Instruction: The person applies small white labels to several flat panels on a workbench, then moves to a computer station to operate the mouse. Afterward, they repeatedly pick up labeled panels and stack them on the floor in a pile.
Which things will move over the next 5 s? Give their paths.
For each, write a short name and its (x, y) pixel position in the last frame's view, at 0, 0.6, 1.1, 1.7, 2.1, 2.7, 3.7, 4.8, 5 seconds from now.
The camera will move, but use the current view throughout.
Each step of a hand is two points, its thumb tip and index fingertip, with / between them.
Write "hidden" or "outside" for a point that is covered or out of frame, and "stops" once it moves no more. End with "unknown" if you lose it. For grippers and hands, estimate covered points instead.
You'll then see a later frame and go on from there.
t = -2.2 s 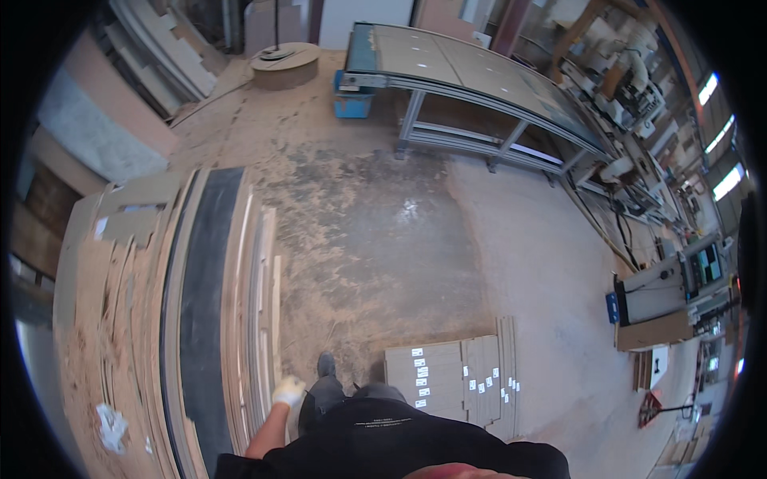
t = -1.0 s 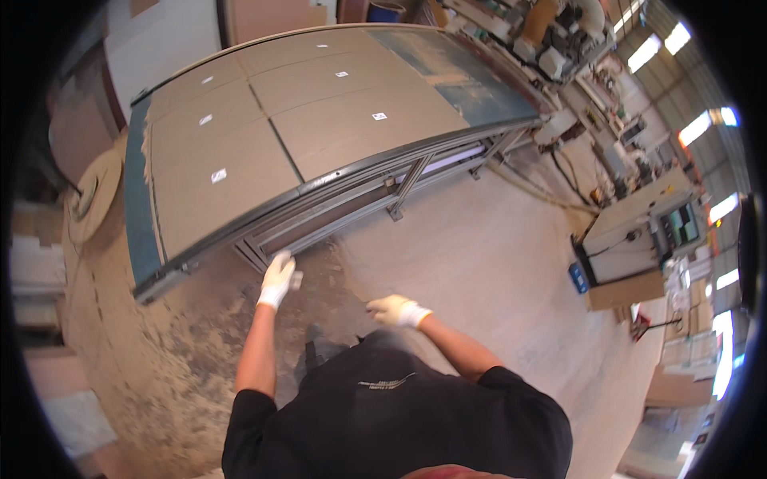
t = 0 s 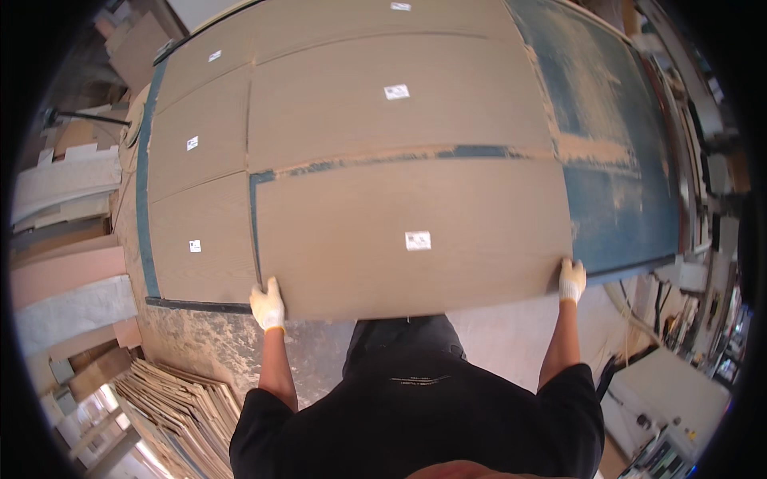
large labeled brown panel: (398, 98) (390, 96) (417, 213) (417, 241) (417, 241) hidden hidden hidden hidden
large labeled brown panel: (383, 17) (383, 17) (383, 17) (377, 20) (365, 99) (377, 237) (369, 290) (307, 466) (304, 476)
left hand: (273, 279)/(260, 286) (265, 148)/(243, 158) (272, 256)/(259, 278) (271, 51)/(248, 63) (263, 140)/(245, 157) (313, 288)/(313, 309) (360, 327)/(369, 311) (338, 473)/(333, 460) (341, 474)/(334, 463)
right hand: (565, 259)/(571, 264) (538, 124)/(551, 128) (584, 224)/(589, 231) (517, 36)/(525, 42) (577, 129)/(576, 140) (419, 137)/(422, 129) (478, 182)/(478, 184) (246, 435)/(237, 416) (245, 463)/(235, 451)

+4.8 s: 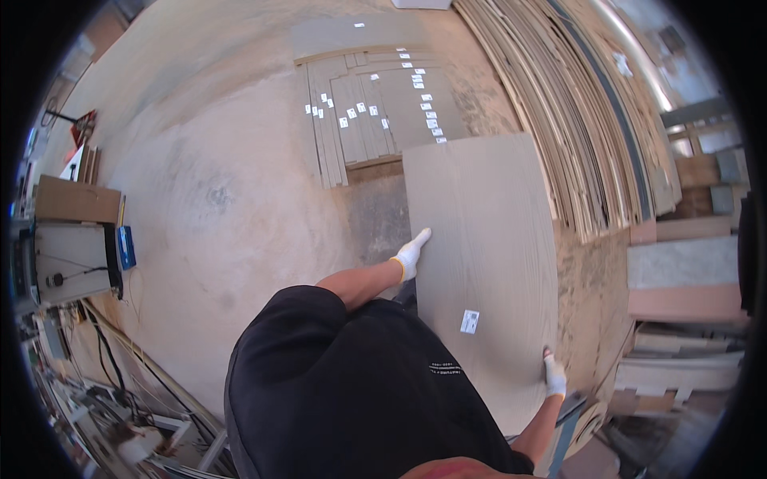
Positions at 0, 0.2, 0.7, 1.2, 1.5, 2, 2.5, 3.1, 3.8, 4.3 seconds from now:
large labeled brown panel: (482, 269) (488, 201) (417, 87) (386, 68) (379, 73) (383, 80) (383, 78) (385, 76) stops
left hand: (429, 229)/(435, 239) (419, 186)/(430, 196) (372, 131)/(385, 135) (354, 98)/(360, 106) (362, 111)/(364, 133) (346, 112)/(349, 123) (344, 114)/(346, 124) stops
right hand: (545, 349)/(546, 354) (575, 236)/(578, 244) (459, 53)/(474, 59) (391, 42)/(403, 44) (415, 51)/(418, 45) (439, 74)/(444, 79) (434, 70)/(440, 76) (432, 69)/(436, 73) stops

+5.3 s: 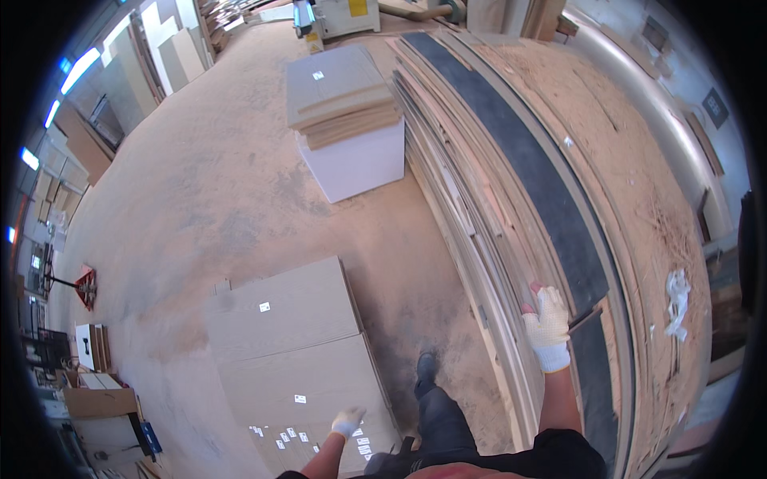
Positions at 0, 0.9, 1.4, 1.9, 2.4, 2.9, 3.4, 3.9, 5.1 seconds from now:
small labeled brown panel: (333, 79) (307, 54) (309, 67) (368, 304) outside outside (347, 455) (347, 456) hidden
left hand: (365, 409)/(358, 410) (313, 116)/(293, 113) (315, 153)/(310, 164) (371, 352)/(379, 366) outside outside (370, 463)/(377, 463) (367, 452)/(373, 453) outside
right hand: (526, 306)/(533, 288) (381, 100)/(390, 87) (406, 125)/(421, 121) (438, 263)/(445, 265) (438, 426)/(445, 424) (409, 454)/(417, 442) (407, 418)/(419, 411) (400, 406)/(412, 400) outside

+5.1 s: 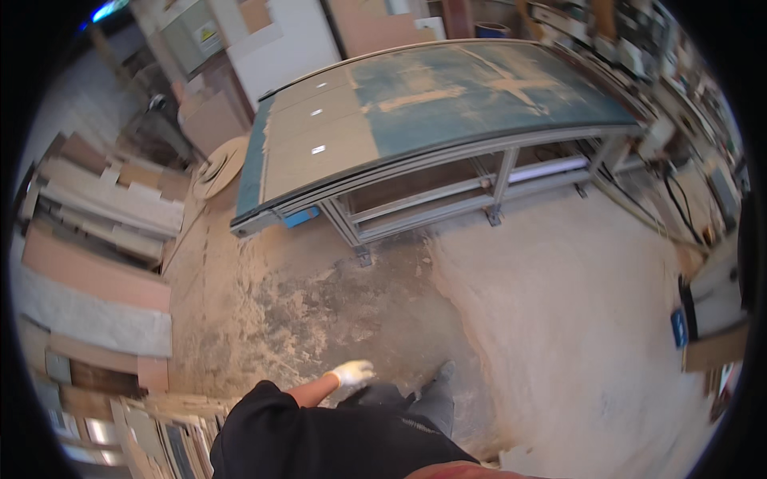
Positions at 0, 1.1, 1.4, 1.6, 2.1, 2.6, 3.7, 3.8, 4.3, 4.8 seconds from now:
small labeled brown panel: (321, 153) (314, 149) (316, 136) (311, 113) (314, 112) (324, 123) (206, 355) (201, 393) outside outside
left hand: (369, 373)/(369, 367) (278, 201)/(267, 212) (273, 190)/(271, 206) (276, 155)/(271, 169) (281, 156)/(271, 159) (295, 173)/(287, 181) (218, 429)/(244, 434) (235, 465)/(258, 464) outside outside
right hand: (467, 468)/(470, 468) (387, 157)/(398, 164) (389, 136)/(396, 148) (374, 111)/(387, 122) (368, 122)/(377, 119) (403, 120)/(405, 122) (219, 251)/(227, 254) (202, 281)/(209, 284) outside unknown

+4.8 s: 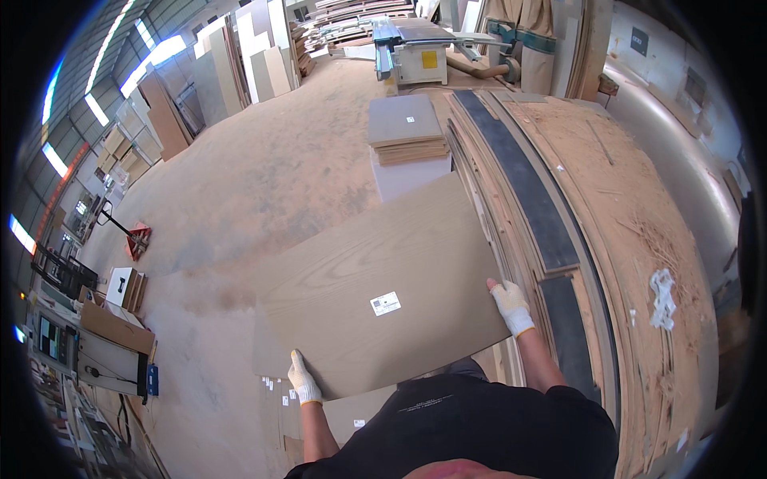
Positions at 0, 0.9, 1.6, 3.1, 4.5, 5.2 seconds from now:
small labeled brown panel: (383, 293) (387, 127) (413, 106) stops
left hand: (292, 353)/(306, 355) (338, 113)/(330, 126) (356, 137)/(347, 142) outside unknown
right hand: (487, 282)/(495, 286) (423, 170)/(424, 184) (394, 178)/(392, 184) outside unknown

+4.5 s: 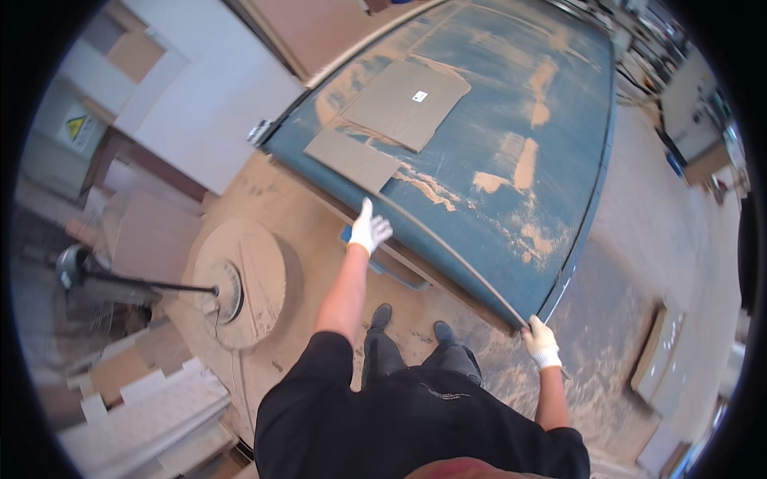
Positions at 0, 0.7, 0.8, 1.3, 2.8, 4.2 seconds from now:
long thin wood strip: (455, 257) (433, 469) (498, 465) outside hidden hidden
narrow brown offcut board: (352, 160) (412, 168) (405, 174) (467, 299) hidden outside
left hand: (364, 200)/(374, 213) (427, 174)/(439, 175) (421, 176)/(431, 171) (478, 329)/(493, 305) unknown
right hand: (524, 330)/(529, 324) (408, 478)/outside outside outside unknown

